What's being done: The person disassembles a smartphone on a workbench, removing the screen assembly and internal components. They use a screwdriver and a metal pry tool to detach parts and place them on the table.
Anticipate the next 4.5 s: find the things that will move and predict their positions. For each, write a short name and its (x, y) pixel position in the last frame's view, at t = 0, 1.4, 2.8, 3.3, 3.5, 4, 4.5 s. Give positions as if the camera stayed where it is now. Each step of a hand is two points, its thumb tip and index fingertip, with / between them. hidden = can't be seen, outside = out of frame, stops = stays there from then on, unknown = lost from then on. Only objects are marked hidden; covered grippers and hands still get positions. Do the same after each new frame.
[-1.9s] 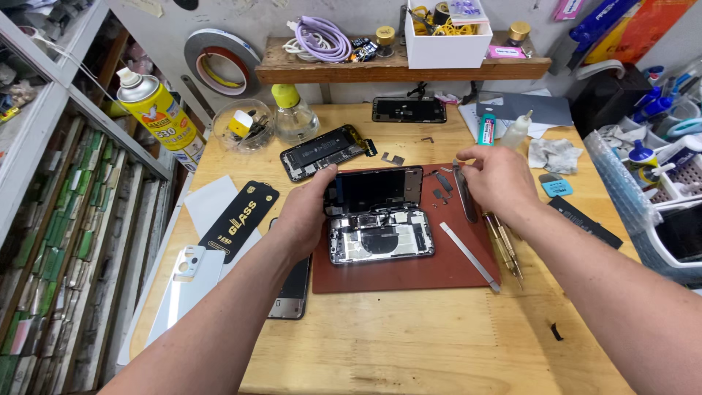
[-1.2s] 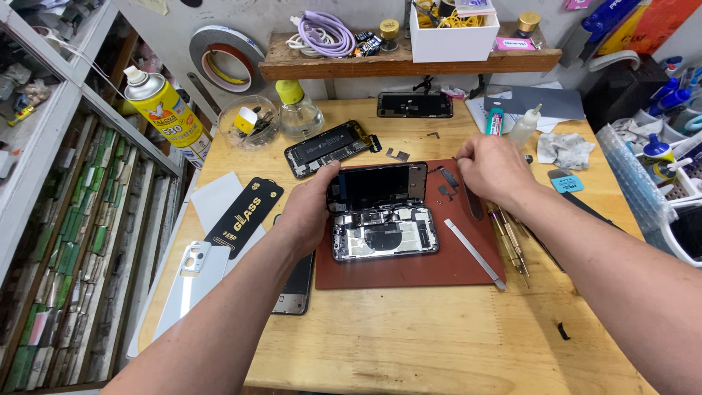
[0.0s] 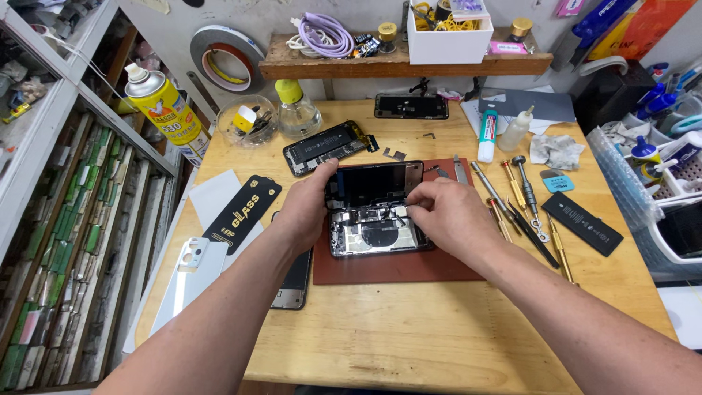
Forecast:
black phone screen assembly: (375, 184) (371, 181) (361, 181) (359, 180) (362, 182) (364, 181) (367, 180)
right hand: (411, 211)/(412, 203) (389, 214)/(386, 207) (382, 216)/(383, 204) (389, 215)/(385, 210) (382, 214)/(387, 202) (396, 202)/(389, 192) (385, 210)/(385, 205)

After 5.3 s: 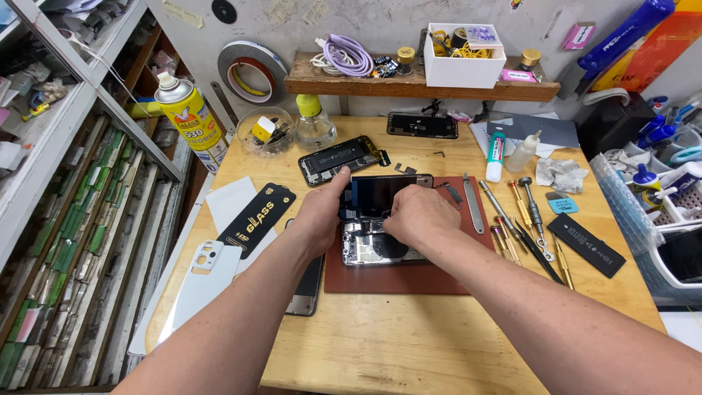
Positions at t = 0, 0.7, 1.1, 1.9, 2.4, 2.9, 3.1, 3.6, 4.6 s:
black phone screen assembly: (377, 195) (377, 195) (380, 196) (370, 173) (229, 197) (260, 205) (266, 205) stops
opened phone body with exposed internals: (391, 242) (391, 242) (391, 242) (391, 242) (390, 245) (393, 242) (407, 220) (399, 251) (316, 229)
left hand: (345, 169)/(363, 182) (347, 168)/(363, 183) (349, 173)/(361, 184) (322, 160)/(343, 171) (179, 190)/(192, 200) (217, 204)/(211, 226) (229, 189)/(219, 191) (387, 240)/(393, 229) (317, 213)/(312, 204)
right hand: (395, 228)/(396, 223) (391, 226)/(399, 215) (403, 222)/(401, 216) (417, 219)/(417, 212) (406, 271)/(397, 199) (408, 270)/(404, 196) (414, 255)/(437, 192) (403, 277)/(425, 232) (422, 235)/(423, 228)

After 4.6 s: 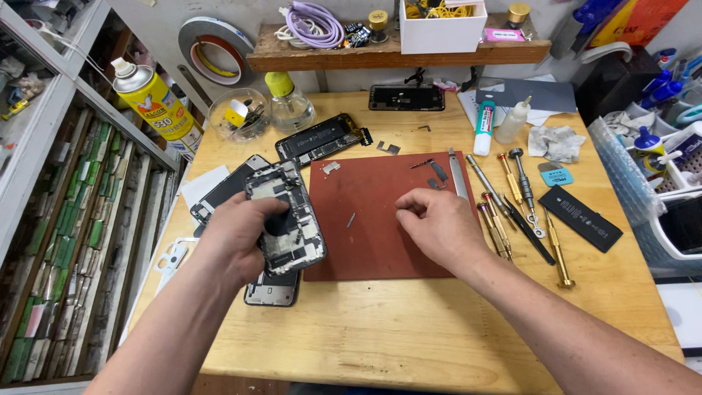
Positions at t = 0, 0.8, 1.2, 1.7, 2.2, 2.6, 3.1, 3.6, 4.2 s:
opened phone body with exposed internals: (285, 218) (366, 232) (368, 236) (374, 239) (379, 243) (385, 244) (384, 241) (388, 238) (392, 240)
left hand: (284, 202)/(280, 192) (368, 196)/(364, 193) (370, 198)/(368, 195) (367, 198)/(370, 195) (368, 202)/(373, 198) (375, 203)/(381, 197) (370, 194)/(381, 194) (364, 201)/(375, 200) (375, 204)/(384, 200)
right hand: (399, 215)/(401, 207) (386, 191)/(382, 178) (389, 190)/(386, 179) (382, 204)/(391, 184) (391, 187)/(394, 185) (384, 189)/(393, 187) (383, 185)/(392, 183) (401, 175)/(408, 172) (407, 180)/(410, 167)

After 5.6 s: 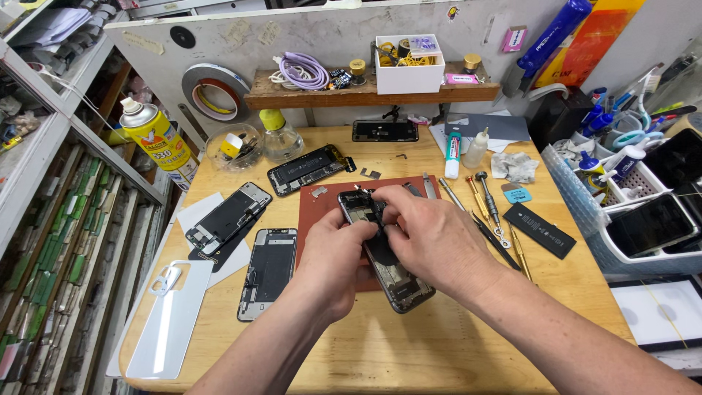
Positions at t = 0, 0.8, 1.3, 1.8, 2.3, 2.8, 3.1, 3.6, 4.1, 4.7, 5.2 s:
opened phone body with exposed internals: (385, 251) (387, 247) (387, 249) (382, 255) (380, 262) (367, 268) (356, 265) (287, 260) (313, 250) (356, 245) (368, 249)
small silver module with black flex cables: (363, 192) (368, 189) (371, 194) (374, 201) (371, 206) (360, 219) (385, 150) (350, 185) (336, 202) hidden hidden
left hand: (372, 225)/(374, 216) (371, 220)/(380, 212) (370, 222)/(380, 222) (371, 229)/(381, 229) (367, 236)/(375, 236) (349, 245)/(358, 240) (336, 240)/(346, 236) (270, 237)/(282, 236) (294, 224)/(304, 221) (336, 218)/(345, 210) (348, 220)/(358, 212)
right hand: (391, 227)/(379, 195) (396, 214)/(384, 199) (397, 227)/(390, 218) (394, 236)/(404, 235) (391, 245)/(387, 233) (385, 214)/(385, 212) (400, 146)/(400, 143) (362, 180)/(365, 179) (352, 219)/(354, 212) (368, 203)/(367, 194) (385, 196)/(388, 196)

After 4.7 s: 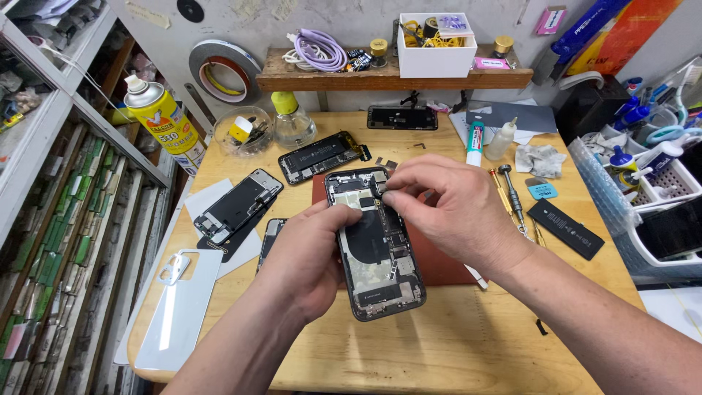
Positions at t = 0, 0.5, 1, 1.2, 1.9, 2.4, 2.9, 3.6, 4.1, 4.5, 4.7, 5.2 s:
opened phone body with exposed internals: (375, 244) (388, 248) (388, 248) (392, 249) (399, 248) (397, 249) (400, 244) (396, 236) (328, 232) (329, 240) (342, 241) (357, 239)
small black rear camera module: (377, 184) (377, 184) (377, 184) (377, 184) (377, 184) (377, 184) (377, 184) (412, 186) (431, 173) (401, 184) (386, 180) (397, 189)
left hand: (354, 214)/(364, 205) (368, 216)/(378, 208) (371, 218)/(383, 210) (377, 220)/(389, 210) (389, 217)/(401, 212) (393, 219)/(405, 216) (390, 217)/(401, 209) (385, 207)/(396, 198) (311, 202)/(324, 199) (311, 212)/(326, 213) (322, 215)/(337, 215) (343, 208)/(353, 212)
right hand: (391, 199)/(389, 188) (410, 192)/(412, 192) (422, 182)/(412, 179) (420, 181)/(413, 148) (415, 194)/(404, 151) (426, 185)/(410, 150) (429, 182)/(409, 151) (416, 193)/(423, 188) (442, 172)/(436, 180) (408, 181)/(404, 183) (394, 182)/(395, 182) (411, 189)/(408, 193)

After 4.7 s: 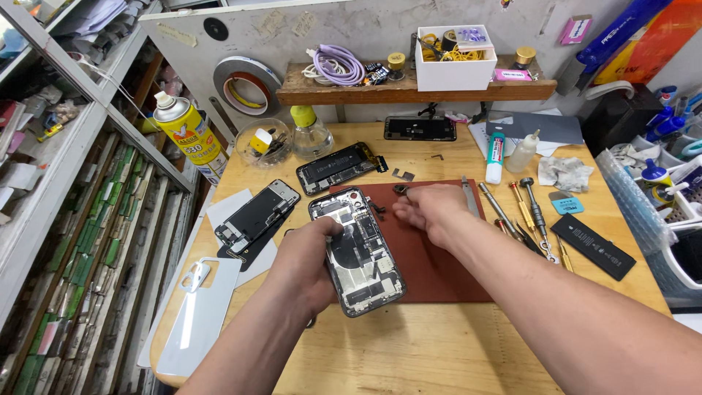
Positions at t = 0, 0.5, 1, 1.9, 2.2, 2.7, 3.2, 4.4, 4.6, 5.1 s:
opened phone body with exposed internals: (356, 251) (372, 250) (381, 252) (376, 244) (393, 236) (394, 240) (397, 242) (387, 242) stops
small black rear camera module: (400, 190) (412, 200) (415, 198) (415, 198) hidden hidden hidden hidden hidden hidden
left hand: (337, 225)/(352, 226) (358, 219)/(368, 222) (376, 211)/(378, 213) (372, 203)/(372, 199) (393, 214)/(392, 193) (400, 229)/(395, 197) (390, 209)/(395, 199) (381, 204)/(380, 195) (383, 203)/(382, 194) (384, 205)/(385, 192)
right hand: (409, 192)/(409, 192) (426, 200)/(423, 203) (413, 241)/(397, 233) (403, 237)/(396, 222) (404, 198)/(397, 193) (404, 198)/(401, 197) (407, 198)/(404, 200) (400, 199)/(396, 202) stops

